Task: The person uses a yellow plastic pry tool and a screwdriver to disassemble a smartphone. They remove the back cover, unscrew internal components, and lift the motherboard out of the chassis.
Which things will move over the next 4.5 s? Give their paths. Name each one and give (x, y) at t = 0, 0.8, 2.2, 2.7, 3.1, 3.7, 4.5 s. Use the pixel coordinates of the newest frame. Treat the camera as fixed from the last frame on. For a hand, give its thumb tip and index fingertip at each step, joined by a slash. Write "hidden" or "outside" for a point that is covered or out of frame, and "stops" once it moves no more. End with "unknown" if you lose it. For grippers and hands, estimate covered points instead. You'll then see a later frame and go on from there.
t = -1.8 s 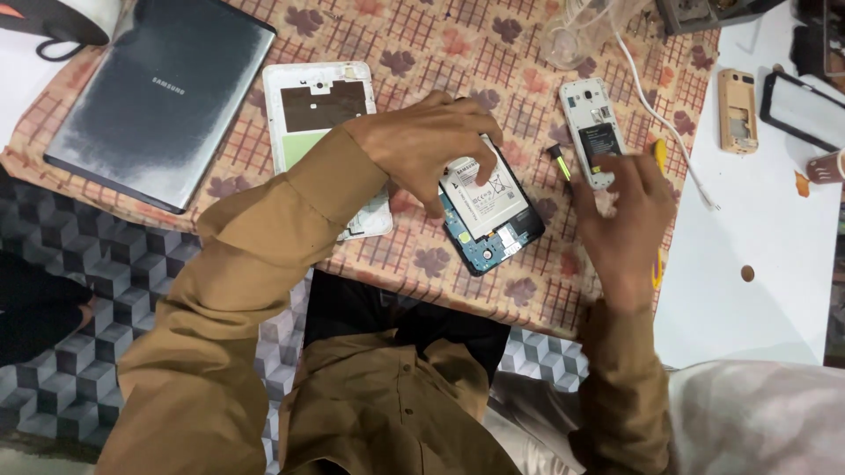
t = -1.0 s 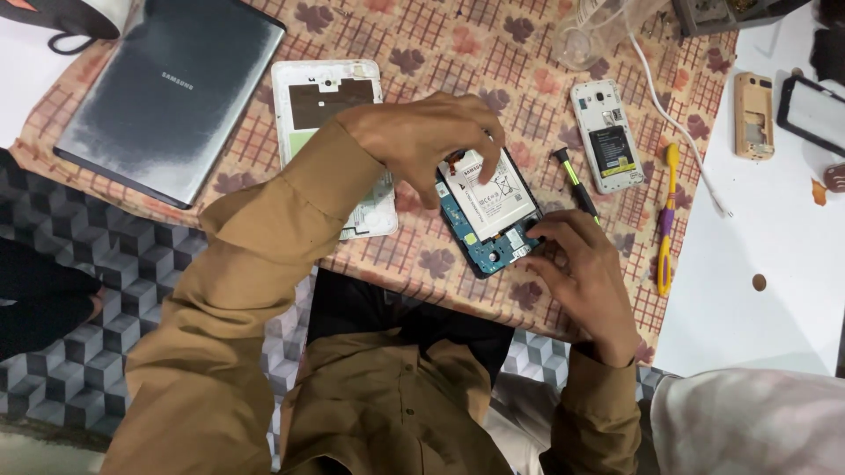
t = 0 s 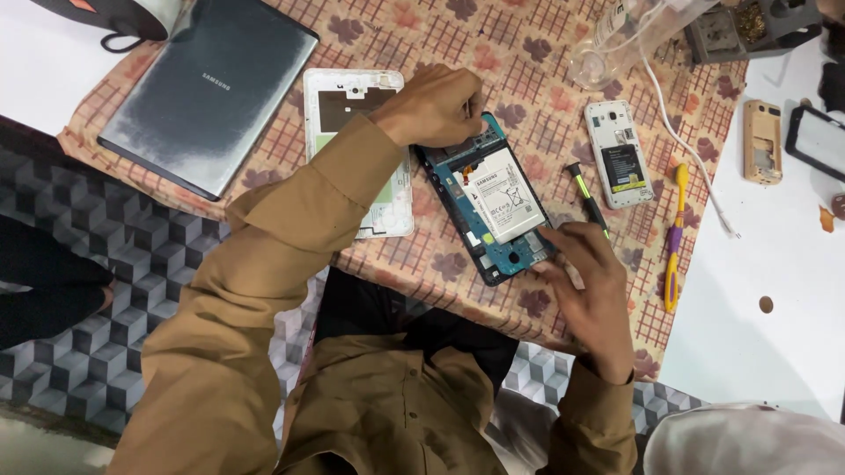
blue motherboard: (461, 205) (473, 183) (533, 151) (546, 164) (540, 159) (522, 137) (534, 146)
yellow and purple toothbrush: (675, 237) (675, 237) (675, 237) (701, 226) (569, 176) (510, 143) (428, 142)
left hand: (474, 127)/(465, 115) (514, 94)/(502, 83) (487, 71)/(564, 44) (476, 10)/(561, 42) (472, 12)/(562, 47) (462, 9)/(568, 54) outside/(558, 35)
right hand: (541, 267)/(546, 230) (543, 250)/(555, 218) (620, 237)/(642, 224) (691, 250)/(702, 228) (577, 217)/(586, 165) (529, 207)/(537, 154) (465, 223)/(478, 162)

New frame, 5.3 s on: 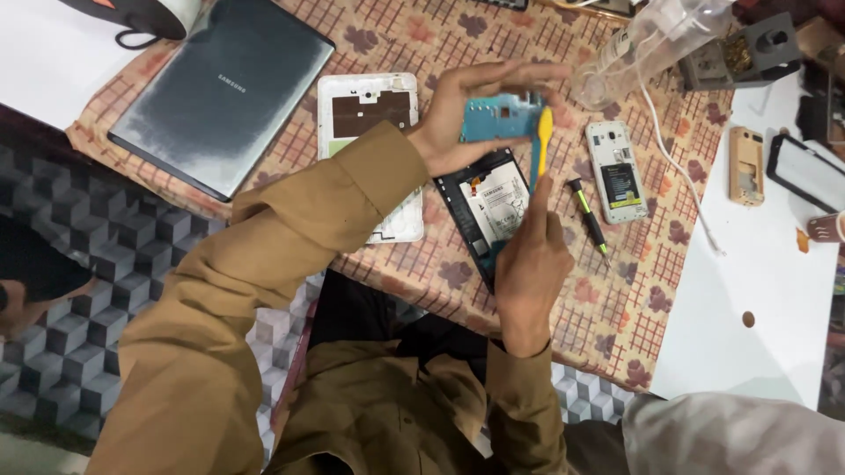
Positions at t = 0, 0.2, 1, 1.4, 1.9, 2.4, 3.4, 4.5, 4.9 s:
blue motherboard: (533, 152) (534, 160) (530, 170) (532, 171) (532, 168) (541, 160) (502, 131) (452, 232) (448, 228)
yellow and purple toothbrush: (543, 158) (537, 196) (546, 264) (537, 306) (505, 322) (685, 378) (619, 170) (542, 218) (575, 235)
left hand: (509, 63)/(566, 75) (498, 120)/(559, 72) (489, 124)/(537, 85) (486, 124)/(529, 91) (487, 124)/(525, 93) (491, 109)/(528, 74) (501, 67)/(596, 103) (509, 195)/(556, 170) (507, 191)/(559, 157)
right hand: (530, 231)/(550, 180) (535, 245)/(549, 198) (547, 295)/(552, 260) (537, 340)/(546, 306) (513, 350)/(516, 312) (636, 397)/(631, 364) (575, 215)/(589, 186) (561, 244)/(558, 227) (587, 255)/(591, 239)

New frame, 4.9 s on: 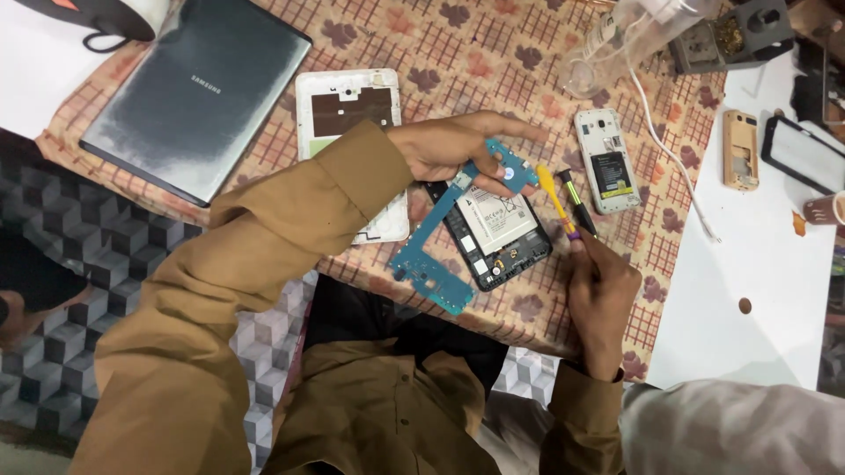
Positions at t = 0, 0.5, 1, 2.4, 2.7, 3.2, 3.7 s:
yellow and purple toothbrush: (565, 222) (556, 219) (531, 226) (462, 298) (469, 335) (468, 313) (487, 338)
left hand: (493, 178)/(547, 140) (501, 170)/(544, 134) (506, 152)/(546, 132) (512, 147)/(539, 146) (513, 144)/(542, 142) stops
right hand: (579, 242)/(583, 225) (566, 243)/(564, 230) (541, 250)/(544, 238) (479, 327)/(480, 314) (486, 365)/(487, 349) (483, 341)/(488, 339) (507, 372)/(506, 359)

